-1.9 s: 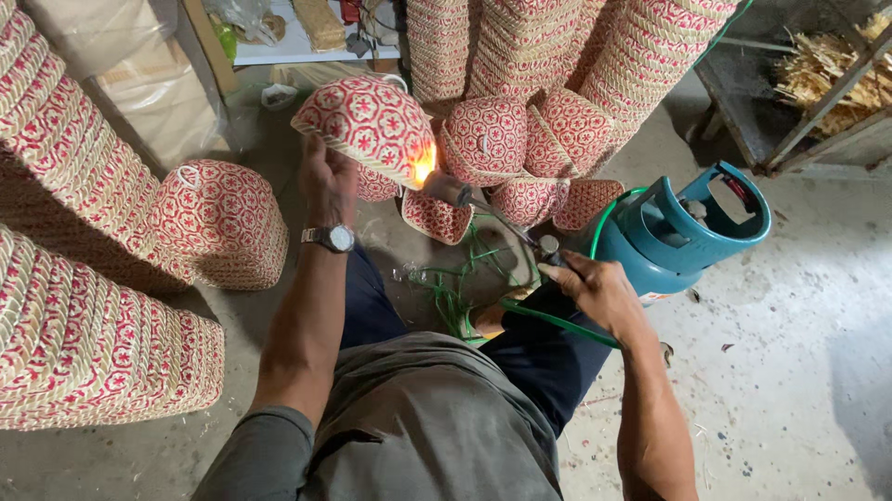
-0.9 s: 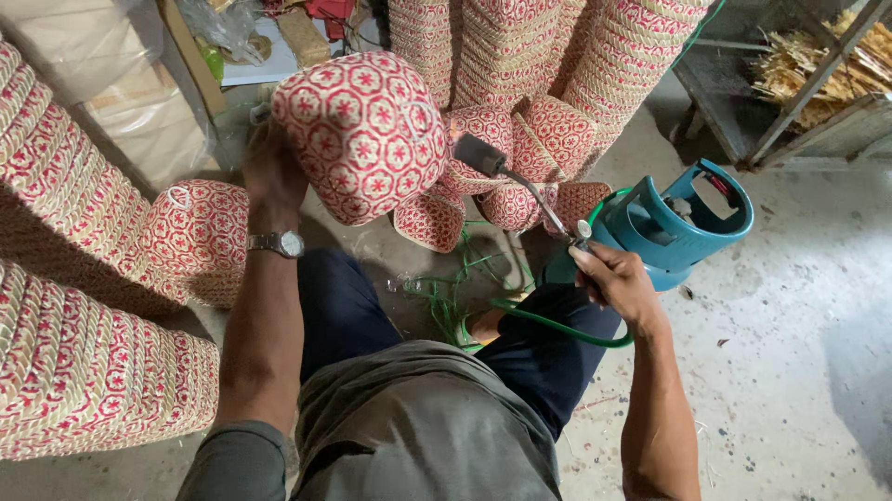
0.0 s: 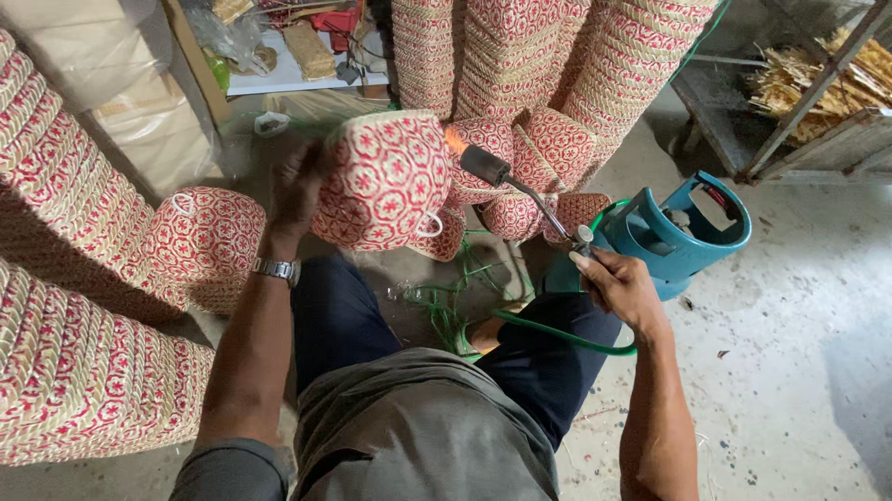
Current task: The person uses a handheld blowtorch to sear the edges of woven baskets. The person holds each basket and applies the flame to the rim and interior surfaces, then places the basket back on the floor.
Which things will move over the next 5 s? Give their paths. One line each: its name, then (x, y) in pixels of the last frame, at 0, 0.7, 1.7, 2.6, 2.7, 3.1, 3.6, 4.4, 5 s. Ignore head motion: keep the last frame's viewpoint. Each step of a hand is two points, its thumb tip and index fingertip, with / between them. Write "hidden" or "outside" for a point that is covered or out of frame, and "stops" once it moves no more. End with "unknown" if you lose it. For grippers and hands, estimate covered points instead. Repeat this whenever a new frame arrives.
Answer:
gas blowtorch: (541, 205) (520, 203) (544, 181) (528, 209) (526, 208) (483, 207) (417, 234) (474, 201) (476, 193)
red-patterned woven basket: (382, 181) (339, 116) (431, 189) (438, 261) (438, 263) (414, 208) (406, 191) (397, 193) (375, 166)
left hand: (334, 154)/(340, 143) (393, 211)/(396, 204) (464, 279)/(471, 263) (385, 269)/(386, 260) (383, 272)/(384, 263) (375, 238)/(367, 222) (369, 227)/(352, 207) (365, 235)/(351, 213) (351, 224)/(343, 207)
right hand: (578, 256)/(588, 283) (557, 263)/(565, 246) (509, 246)/(516, 259) (514, 273)/(519, 279) (511, 271)/(514, 276) (508, 264)/(512, 262) (459, 284)/(468, 263) (489, 254)/(505, 243) (496, 253)/(512, 242)

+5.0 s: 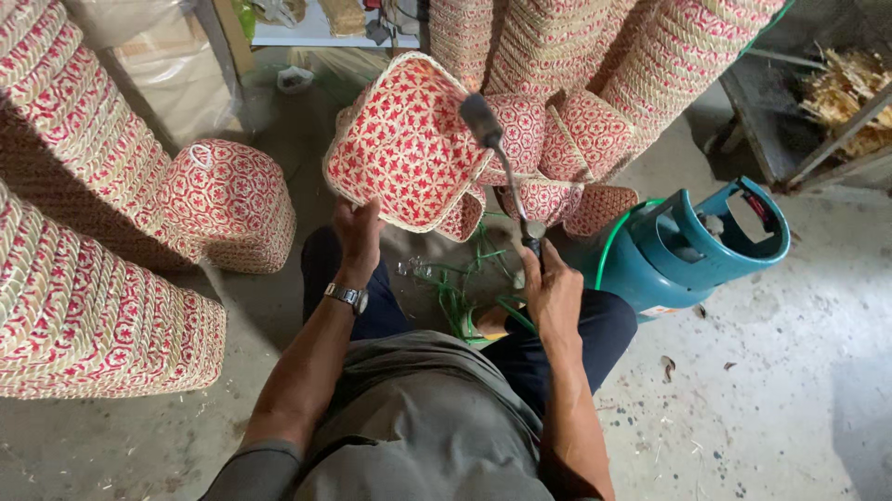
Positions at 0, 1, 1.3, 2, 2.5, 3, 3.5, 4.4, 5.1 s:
gas blowtorch: (511, 185) (585, 175) (613, 174) (552, 178) (508, 203) (519, 203) (510, 219) (501, 234) (501, 217)
red-patterned woven basket: (407, 142) (475, 188) (501, 200) (433, 203) (421, 172) (406, 155) (388, 138) (397, 114) (402, 104)
left hand: (375, 200)/(369, 182) (441, 250)/(433, 226) (422, 235)/(394, 204) (384, 227)/(383, 236) (389, 222)/(393, 210) (382, 212)/(389, 199) (369, 201)/(372, 185) (378, 185)/(378, 169) (375, 175)/(375, 160)
right hand: (525, 251)/(541, 241) (526, 240)/(539, 255) (558, 244)/(570, 245) (553, 246)/(558, 246) (523, 268)/(537, 253) (528, 267)/(536, 255) (529, 277)/(547, 262) (518, 286)/(536, 268) (523, 277)/(542, 257)

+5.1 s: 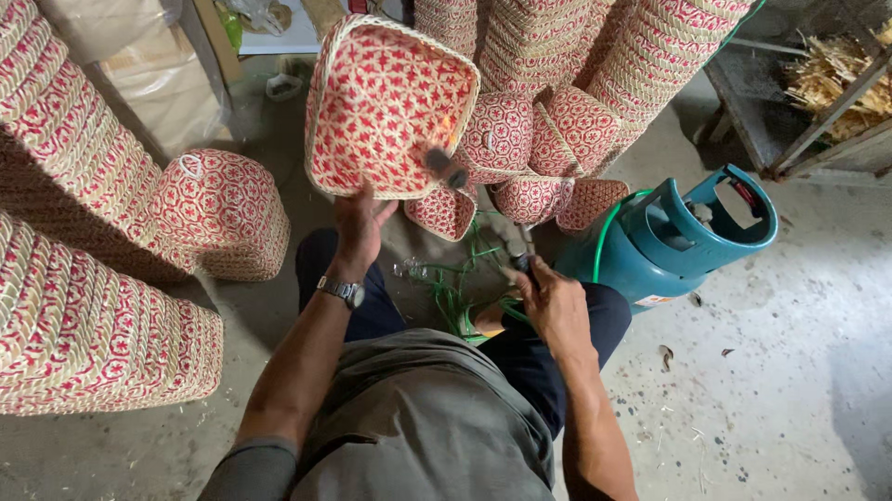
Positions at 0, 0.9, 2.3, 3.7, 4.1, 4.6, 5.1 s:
gas blowtorch: (491, 216) (489, 208) (478, 198) (479, 222) (480, 223) (471, 192) (482, 216)
red-patterned woven basket: (390, 109) (419, 112) (424, 166) (414, 140) (405, 144) (424, 162) (390, 147)
left hand: (366, 179)/(366, 165) (370, 182)/(380, 167) (403, 223)/(396, 206) (388, 211)/(364, 185) (377, 210)/(358, 186) (391, 221)/(376, 194) (370, 210)/(362, 192)
right hand: (514, 273)/(532, 253) (519, 271)/(534, 256) (492, 247)/(506, 238) (492, 263)/(508, 249) (502, 272)/(515, 269) (492, 244)/(508, 223) (506, 262)/(518, 249)

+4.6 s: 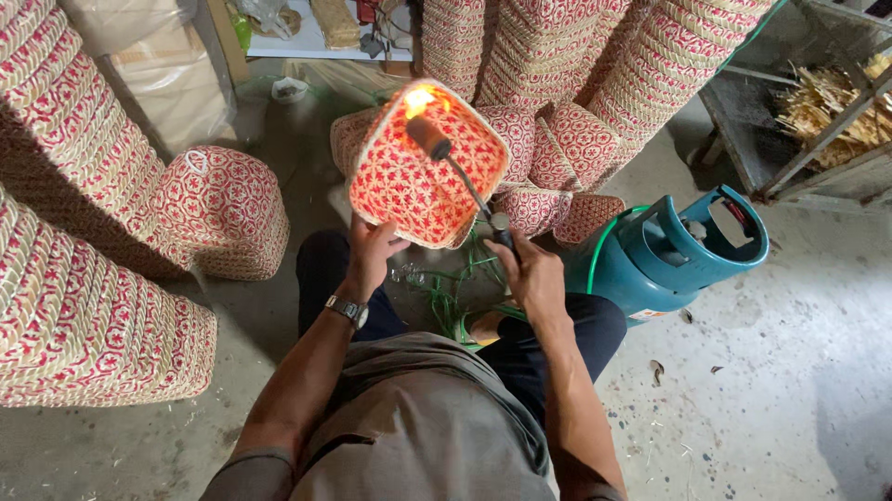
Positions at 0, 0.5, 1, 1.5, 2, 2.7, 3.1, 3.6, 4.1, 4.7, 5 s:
gas blowtorch: (474, 195) (484, 219) (532, 180) (487, 97) (543, 113) (583, 149) (534, 146) (480, 150) (463, 151) (471, 147) (484, 144)
red-patterned woven basket: (426, 164) (393, 148) (333, 130) (423, 180) (482, 210) (472, 224) (309, 118) (196, 139) (206, 171) (210, 165) (211, 190)
left hand: (392, 222)/(377, 194) (370, 210)/(363, 192) (320, 192)/(323, 187) (406, 243)/(376, 212) (444, 289)/(431, 240) (407, 204)/(408, 197) (242, 86)/(231, 81) (153, 93)/(140, 96) (175, 130)/(168, 140) (224, 155)/(178, 127) (220, 165)/(177, 139)
right hand: (493, 246)/(510, 226) (506, 265)/(518, 253) (538, 242)/(534, 256) (457, 180)/(465, 193) (499, 200)/(509, 206) (536, 215)/(547, 228) (504, 226)/(518, 234) (466, 219)/(471, 219) (451, 214)/(456, 214) (456, 208)/(462, 209) (462, 204)/(467, 205)

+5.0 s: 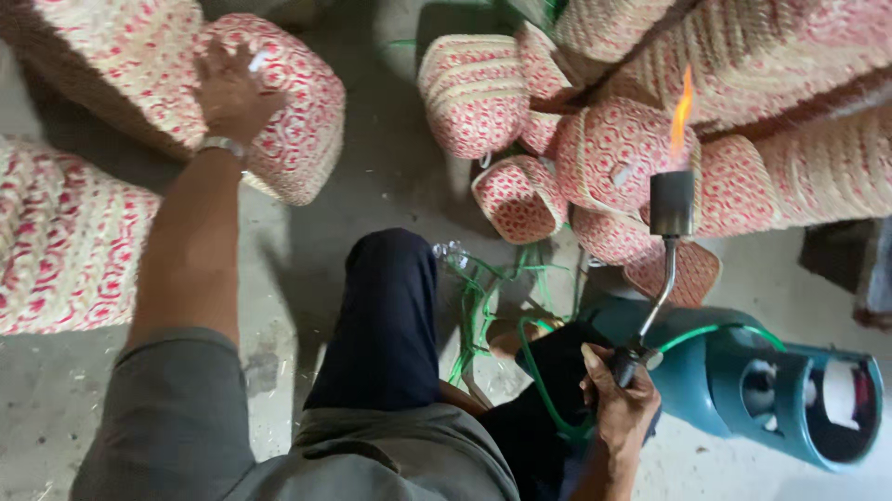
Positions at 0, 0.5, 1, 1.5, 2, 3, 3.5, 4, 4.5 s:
gas blowtorch: (666, 285) (686, 294) (724, 296) (749, 286) (770, 289) (774, 310) (711, 347) (592, 417) (634, 431)
red-patterned woven basket: (623, 156) (623, 156) (623, 156) (623, 156) (616, 167) (599, 140) (515, 114) (483, 71) (474, 73)
left hand: (287, 100)/(240, 41) (278, 117)/(225, 61) (374, 161)/(337, 112) (565, 261)/(562, 243) (634, 197)/(615, 194) (576, 176)/(574, 171) (466, 205)/(462, 209) (424, 214)/(431, 210) (414, 208)/(412, 219)
right hand: (590, 353)/(592, 349) (604, 356)/(605, 355) (635, 351)/(635, 354) (662, 323)/(660, 324) (692, 323)/(684, 331) (697, 347)/(685, 353) (662, 420)/(649, 423) outside/(617, 480) outside/(628, 496)

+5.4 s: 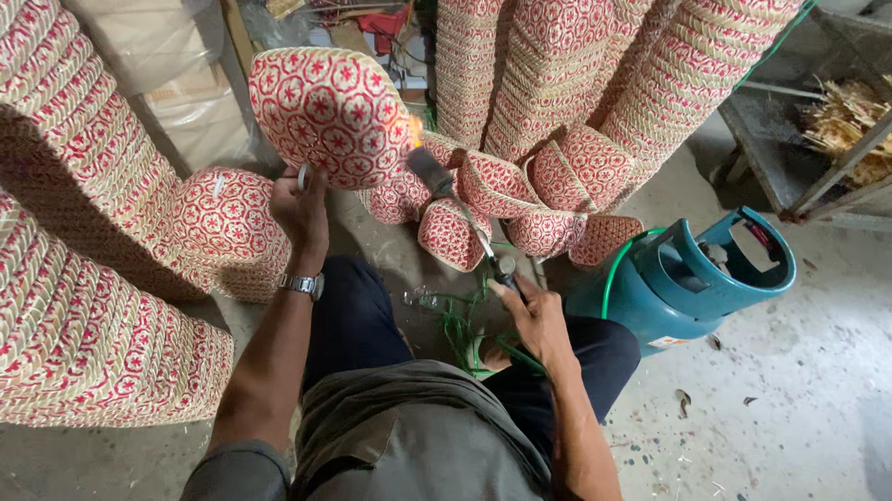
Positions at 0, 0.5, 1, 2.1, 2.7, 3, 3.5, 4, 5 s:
gas blowtorch: (477, 230) (479, 218) (474, 225) (494, 205) (488, 223) (505, 233) (535, 237) (511, 254) (500, 245)
red-patterned woven basket: (332, 116) (335, 104) (335, 89) (371, 124) (370, 142) (379, 185) (397, 188) (387, 151) (385, 159)
left hand: (320, 164)/(314, 171) (324, 171)/(304, 179) (323, 160)/(282, 128) (346, 177)/(327, 156) (350, 132)/(335, 131) (349, 138)/(346, 129) (368, 139)/(362, 138) (341, 116)/(336, 113) (328, 129)/(337, 121)
right hand: (497, 286)/(504, 268) (502, 287)/(506, 273) (503, 292)/(505, 275) (516, 271)/(520, 275) (518, 290)/(515, 288) (531, 294)/(528, 298) (552, 298)/(549, 317) (528, 309)/(531, 326) (525, 300)/(519, 304)

